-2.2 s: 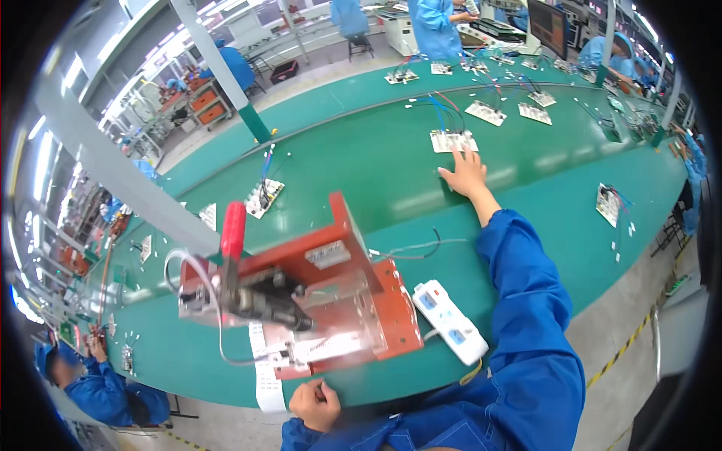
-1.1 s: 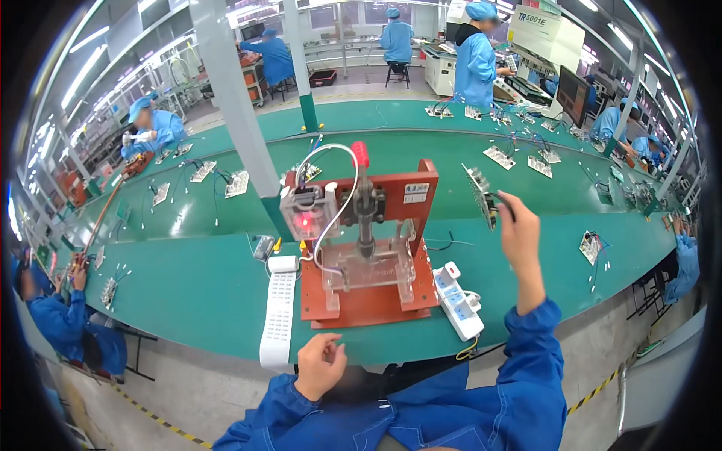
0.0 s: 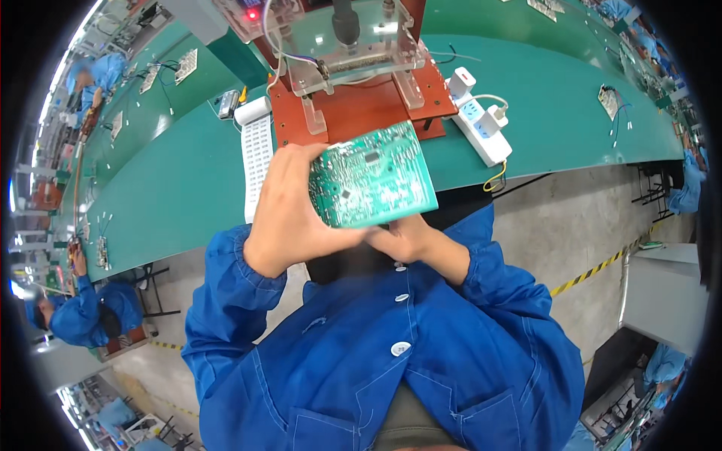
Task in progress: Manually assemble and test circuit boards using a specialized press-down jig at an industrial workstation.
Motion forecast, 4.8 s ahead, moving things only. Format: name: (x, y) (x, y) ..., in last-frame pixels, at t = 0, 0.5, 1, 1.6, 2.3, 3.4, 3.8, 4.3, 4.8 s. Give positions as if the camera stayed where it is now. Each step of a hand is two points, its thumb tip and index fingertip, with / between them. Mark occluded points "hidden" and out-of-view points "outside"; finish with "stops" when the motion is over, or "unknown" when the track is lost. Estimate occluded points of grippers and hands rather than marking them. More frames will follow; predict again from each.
circuit board with wires: (372, 175) (374, 114) (359, 87) (388, 76) (351, 86) stops
red-handled jig lever: outside outside outside outside outside outside outside (407, 23) outside
white label strip roll: (257, 152) (257, 152) (257, 152) (259, 159) (260, 165) (262, 149) (254, 170) stops
left hand: (363, 224)/(333, 150) (308, 175)/(271, 128) outside (366, 8)/(383, 1) (286, 212)/(241, 198) (268, 206)/(241, 173) (246, 214)/(216, 194) (337, 199)/(336, 183) (330, 201)/(329, 185)
right hand: (360, 234)/(345, 204) (376, 131)/(363, 153) (362, 102)/(353, 132) (358, 107)/(349, 124) (326, 206)/(317, 192) (267, 199)/(263, 195) (313, 224)/(306, 220) (354, 38)/outside unknown

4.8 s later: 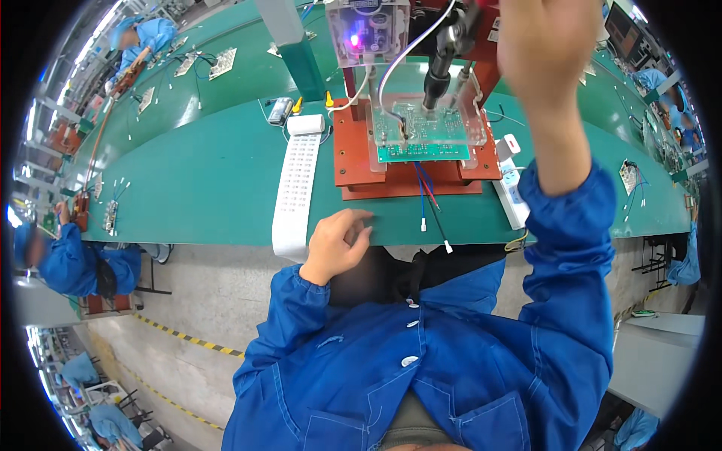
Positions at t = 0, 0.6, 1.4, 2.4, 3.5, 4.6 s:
circuit board with wires: (422, 135) (425, 133) (424, 248) (420, 252) (423, 247) (424, 33)
circuit board with wires: hidden (538, 46) (538, 46) (538, 46) (538, 46) (514, 39)
red-handled jig lever: (487, 7) hidden hidden hidden (374, 5) (374, 5)
left hand: (366, 230)/(369, 215) (364, 227)/(367, 214) (402, 272)/(418, 219) (392, 273)/(416, 218) (406, 276)/(409, 210) (356, 258)/(349, 253)
right hand: outside (450, 166)/(439, 151) (449, 220)/(443, 201) (457, 236)/(461, 231) (447, 276)/(454, 229) (504, 49)/(516, 35)

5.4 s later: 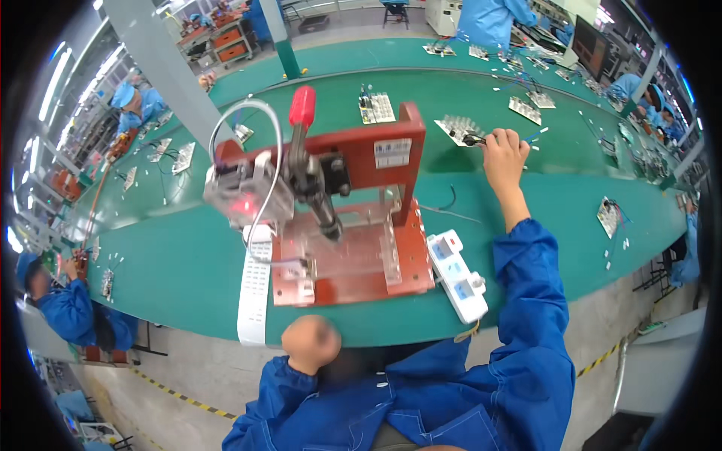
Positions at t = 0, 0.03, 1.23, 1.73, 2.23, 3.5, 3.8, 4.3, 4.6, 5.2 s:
circuit board with wires: (460, 131) (463, 133) (346, 313) (350, 246) (345, 250) stops
red-handled jig lever: (302, 107) (302, 107) (302, 107) (302, 107) (302, 107) (302, 107) (302, 107) (302, 107) (302, 107) (392, 195)
left hand: (326, 326)/(325, 324) (327, 325)/(325, 323) (325, 342)/(303, 296) (267, 286)/(248, 258) (324, 86)/(302, 76) (270, 322)/(241, 293) (270, 319)/(249, 284) (269, 319)/(247, 283) (269, 317)/(245, 283) (323, 321)/(320, 308)
right hand: (488, 144)/(493, 143) (492, 148)/(498, 146) (360, 321)/(349, 312) (358, 258)/(350, 270) (359, 256)/(353, 257) (281, 324)/(274, 314) (270, 312)/(263, 306) (270, 318)/(266, 313) (271, 320)/(267, 314) (331, 258)/(320, 216)

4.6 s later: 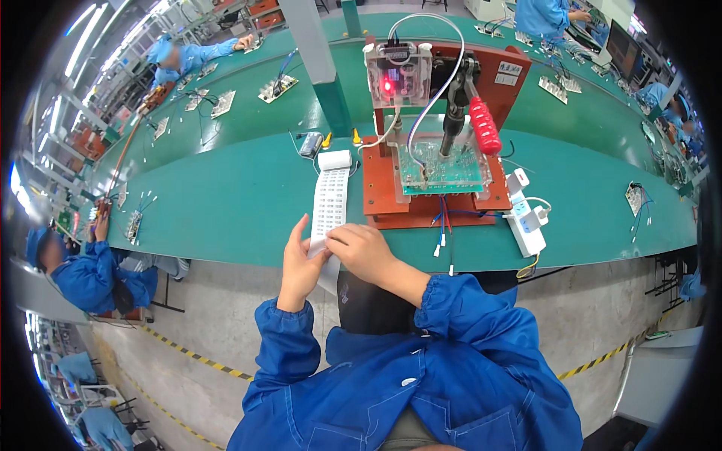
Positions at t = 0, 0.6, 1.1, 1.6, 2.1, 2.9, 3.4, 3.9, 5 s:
circuit board with wires: (443, 169) (443, 169) (443, 169) (443, 169) (439, 233) (435, 267) (435, 269) (435, 267) (540, 119)
red-handled jig lever: (484, 125) (475, 130) (508, 83) (455, 28) stops
left hand: (328, 251)/(305, 215) (391, 252)/(391, 238) (395, 258)/(396, 246) (399, 255)/(400, 244) (388, 277)/(374, 253) (423, 293)/(429, 242) (423, 294)/(427, 244) (418, 292)/(426, 244) (394, 267)/(395, 259)
right hand: (334, 251)/(332, 244) (465, 143)/(477, 96) (489, 69)/(481, 39) (464, 203)/(457, 198) (484, 227)/(469, 203) (463, 256)/(467, 254) (460, 257)/(465, 255) (462, 272)/(459, 251) (530, 132)/(550, 123)

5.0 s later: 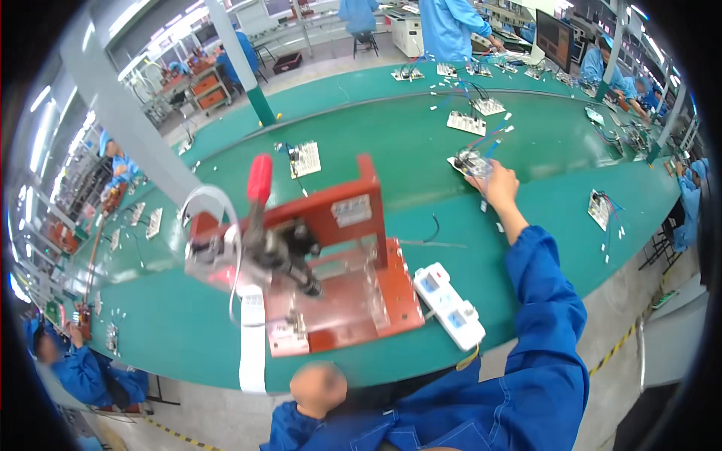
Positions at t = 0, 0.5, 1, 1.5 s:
circuit board with wires: (472, 165) (364, 127) stops
circuit board with wires: (466, 123) (453, 117) (432, 137) (464, 190)
left hand: (332, 374)/(331, 368) (318, 391)/(314, 382) (327, 376)/(327, 368) (333, 373)/(331, 369)
right hand: (464, 182)/(486, 161) (455, 124)/(463, 119) (441, 153)/(452, 151) (520, 187)/(516, 192)

